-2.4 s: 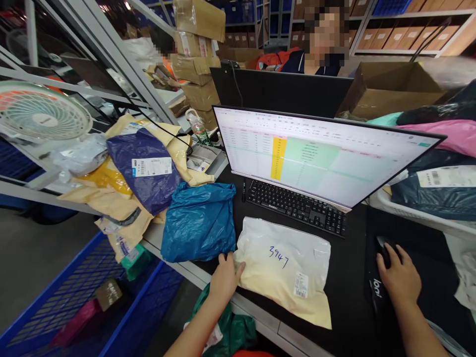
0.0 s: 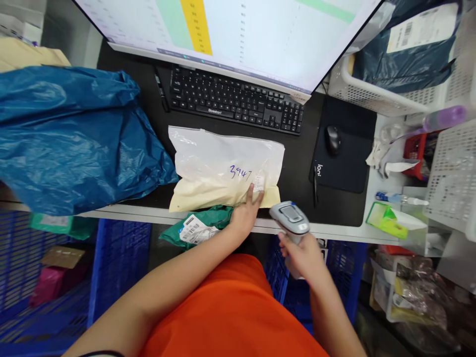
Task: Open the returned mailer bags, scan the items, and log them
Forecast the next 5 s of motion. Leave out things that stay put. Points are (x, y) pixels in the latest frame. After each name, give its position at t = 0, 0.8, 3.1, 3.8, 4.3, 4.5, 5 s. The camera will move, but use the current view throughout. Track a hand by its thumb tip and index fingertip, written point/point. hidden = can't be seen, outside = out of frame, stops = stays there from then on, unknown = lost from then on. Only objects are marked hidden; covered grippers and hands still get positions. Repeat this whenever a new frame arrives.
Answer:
white and cream bag marked 3947: (226, 172) (232, 178) (233, 179) (233, 179) (233, 178) (230, 173) (230, 173)
gray handheld barcode scanner: (291, 222) (277, 218) hidden (358, 194) (358, 194) hidden hidden
black computer mouse: (333, 140) (333, 140) (332, 134) (333, 132) (329, 131) (322, 131) (323, 125)
left hand: (249, 207)/(262, 191) (248, 210)/(262, 193) (245, 223)/(253, 208) (241, 237)/(239, 231) (187, 129)/(195, 126) (184, 112)/(190, 107) (234, 118)/(237, 107)
right hand: (279, 232)/(279, 237) (262, 224)/(264, 239) (325, 139)/(334, 128) (327, 137)/(335, 129) (324, 138)/(333, 129) stops

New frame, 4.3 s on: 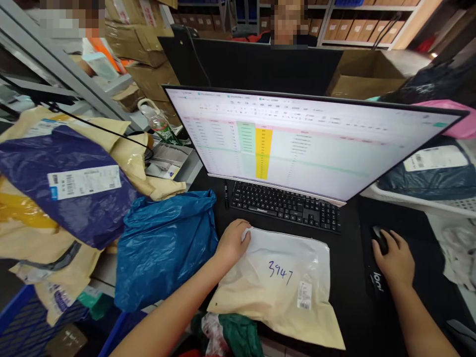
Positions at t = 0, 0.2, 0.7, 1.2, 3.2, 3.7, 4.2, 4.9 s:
black computer mouse: (380, 240) (371, 239) (370, 232) (370, 229) hidden hidden (365, 233) (371, 232)
left hand: (246, 232)/(252, 229) (245, 217)/(250, 213) (282, 220)/(284, 211) (291, 229)/(292, 213) (249, 214)/(248, 201) stops

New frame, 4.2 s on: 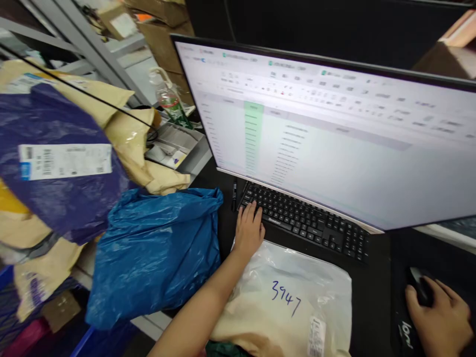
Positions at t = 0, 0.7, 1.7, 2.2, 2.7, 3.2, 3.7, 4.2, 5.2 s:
black computer mouse: (419, 286) (422, 283) (424, 284) (423, 281) (427, 283) (430, 284) (429, 284) (431, 283) (424, 284)
left hand: (259, 223)/(261, 209) (261, 223)/(262, 208) (265, 225)/(272, 207) (268, 229)/(273, 209) (272, 231)/(274, 210) (273, 231)/(274, 210) (273, 231)/(274, 210) (270, 229)/(272, 208) (261, 223)/(262, 209)
right hand: (410, 285)/(424, 270) (413, 283)/(426, 275) (415, 284)/(428, 275) (417, 286)/(432, 276) (414, 287)/(437, 277) (417, 287)/(441, 278) (418, 288)/(441, 279) (431, 292)/(453, 284) (287, 233)/(286, 221)

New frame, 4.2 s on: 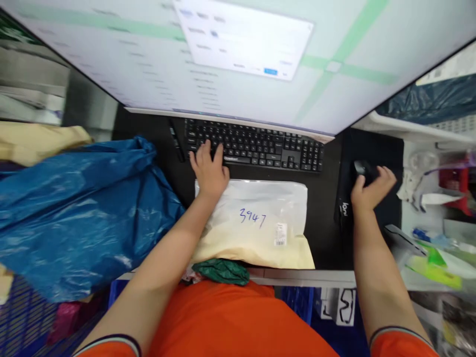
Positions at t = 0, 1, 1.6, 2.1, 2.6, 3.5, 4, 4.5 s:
left hand: (225, 169)/(222, 146) (213, 166)/(210, 150) stops
right hand: (363, 179)/(379, 168) (241, 167)/(239, 156) (225, 153)/(229, 138) (225, 151)/(230, 137) (245, 145)/(253, 132) (276, 163)/(278, 153) (355, 178)/(368, 165) (351, 177)/(358, 167)

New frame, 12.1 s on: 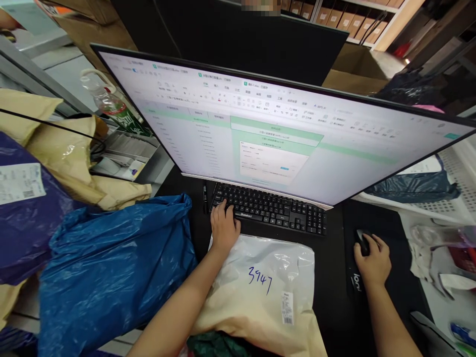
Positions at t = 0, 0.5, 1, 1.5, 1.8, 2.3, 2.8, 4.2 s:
black computer mouse: (363, 242) (362, 242) (362, 243) (362, 242) (362, 242) (362, 243) (360, 242) (362, 232)

